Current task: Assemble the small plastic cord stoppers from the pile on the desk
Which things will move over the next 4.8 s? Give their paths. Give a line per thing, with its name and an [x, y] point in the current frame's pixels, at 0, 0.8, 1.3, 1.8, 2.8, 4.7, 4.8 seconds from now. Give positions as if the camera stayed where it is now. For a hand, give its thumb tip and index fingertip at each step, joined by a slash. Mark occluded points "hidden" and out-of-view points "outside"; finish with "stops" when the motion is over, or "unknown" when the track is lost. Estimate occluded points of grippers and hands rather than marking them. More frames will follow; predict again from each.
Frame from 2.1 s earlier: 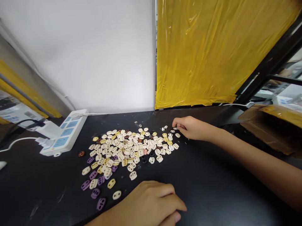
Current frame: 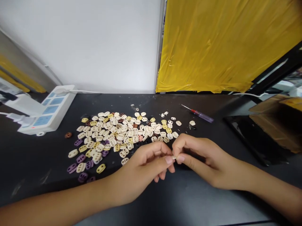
small white stopper insert: [174, 158] [168, 148] [170, 150] [170, 152] [173, 161] [176, 147] [179, 142]
left hand: [177, 157]/[172, 166] [171, 151]/[169, 163] [174, 156]/[170, 169] [173, 156]/[169, 170] [170, 151]/[163, 168] [157, 159]/[165, 166] [158, 161]/[168, 169]
right hand: [176, 156]/[181, 165] [170, 159]/[173, 154] [170, 160]/[176, 150] [171, 170]/[177, 155] [167, 158]/[179, 166] [174, 144]/[178, 152] [175, 139]/[181, 148]

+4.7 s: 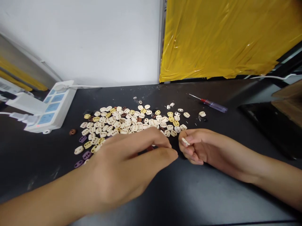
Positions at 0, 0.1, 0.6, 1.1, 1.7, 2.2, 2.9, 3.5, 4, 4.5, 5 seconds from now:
small white stopper insert: [185, 142] [188, 136] [193, 131] [187, 135] [181, 144] [179, 147] hidden hidden hidden hidden hidden
cream oval stopper shell: hidden hidden hidden [173, 151] [178, 151] [177, 151] [180, 170] [113, 151] [113, 156] stops
small white stopper insert: [180, 110] [180, 110] [180, 110] [180, 110] [180, 110] [180, 110] [180, 110] [180, 110] [184, 110] [188, 111] [192, 112]
left hand: [164, 156]/[174, 164] [165, 157]/[178, 166] [162, 162]/[184, 166] [174, 153]/[176, 156] [184, 153]/[178, 160] [188, 156]/[177, 159] [181, 172]/[174, 179] [121, 153]/[124, 156] [147, 124]/[148, 127] [160, 106]/[163, 108] [176, 112]/[173, 117]
right hand: [182, 138]/[187, 147] [184, 133]/[191, 143] [188, 130]/[197, 138] [182, 133]/[190, 144] [175, 142]/[182, 154] [172, 149]/[188, 159] [186, 185]/[184, 171] [181, 109]/[179, 112] [182, 110]/[181, 113] [185, 107]/[182, 110] [187, 116]/[188, 111]

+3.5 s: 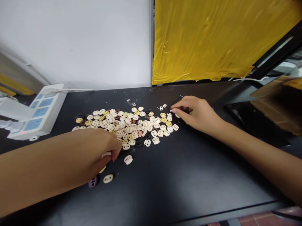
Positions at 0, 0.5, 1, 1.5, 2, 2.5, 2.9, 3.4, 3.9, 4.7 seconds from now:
small white stopper insert: [172, 111] [175, 112] [178, 112] [181, 112] [178, 119] [179, 117] [179, 117] [178, 118] stops
left hand: [115, 156]/[119, 159] [140, 125]/[142, 129] [153, 108]/[156, 110] [167, 114]/[165, 118] [178, 120]/[171, 126] stops
right hand: [172, 111]/[170, 113] [174, 111]/[173, 114] [176, 108]/[174, 111] [177, 117]/[178, 112] [175, 122]/[177, 119] [179, 116]/[179, 118] [179, 117]/[179, 118] [178, 118]/[177, 119] [179, 119]/[177, 120] [176, 122]/[176, 120]

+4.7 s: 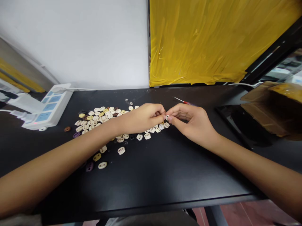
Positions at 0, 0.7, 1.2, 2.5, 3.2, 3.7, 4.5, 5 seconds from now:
small white stopper insert: [168, 117] [169, 115] [161, 122] [154, 146] hidden hidden hidden hidden
cream oval stopper shell: hidden hidden [120, 141] [151, 147] [150, 149] hidden hidden hidden
left hand: [167, 117]/[162, 122] [162, 102]/[160, 107] [120, 140]/[122, 144] [157, 150]/[154, 148] [150, 146]/[152, 146] unknown
right hand: [165, 119]/[165, 117] [166, 115]/[168, 112] [158, 123]/[161, 121] [150, 151]/[159, 149] [157, 136]/[165, 135] [176, 115]/[180, 118] [176, 122]/[178, 124] [179, 122]/[180, 125]

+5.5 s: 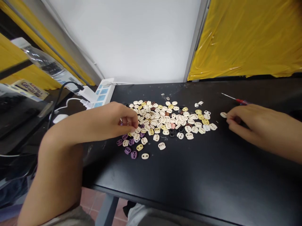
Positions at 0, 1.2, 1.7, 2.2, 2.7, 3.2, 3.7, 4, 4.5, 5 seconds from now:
left hand: [130, 129]/[132, 134] [119, 130]/[121, 130] [150, 117]/[150, 117] [151, 120]/[155, 115] [165, 129]/[172, 126] [174, 137]/[187, 127] [171, 125]/[175, 128] [171, 128]/[178, 116] [173, 129]/[175, 111] [166, 122]/[162, 101]

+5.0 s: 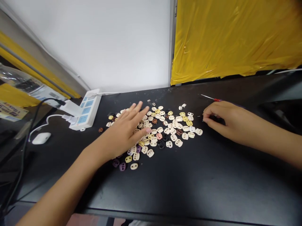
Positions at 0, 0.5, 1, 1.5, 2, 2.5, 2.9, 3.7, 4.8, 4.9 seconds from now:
small white stopper insert: [180, 108] [180, 108] [180, 108] [180, 108] [180, 107] [178, 107] [183, 109] [197, 116] [203, 122] [202, 122]
pile of plastic cord stoppers: [148, 127] [148, 127] [156, 129] stops
left hand: [152, 130]/[148, 109] [163, 128]/[165, 115] [158, 123]/[161, 126] [155, 117]/[159, 119] [182, 106]/[179, 108] [183, 105]/[180, 107] [179, 106]/[176, 108] [200, 115]/[194, 122] [201, 121]/[198, 128] [200, 122]/[197, 128]
right hand: [204, 120]/[207, 123] [202, 120]/[199, 119] [208, 118]/[203, 116] [205, 119]/[203, 123] [205, 118]/[201, 123] [211, 123]/[211, 127] [211, 125]/[211, 130] [207, 116]/[205, 121] [208, 117]/[208, 122] [208, 117]/[207, 123]

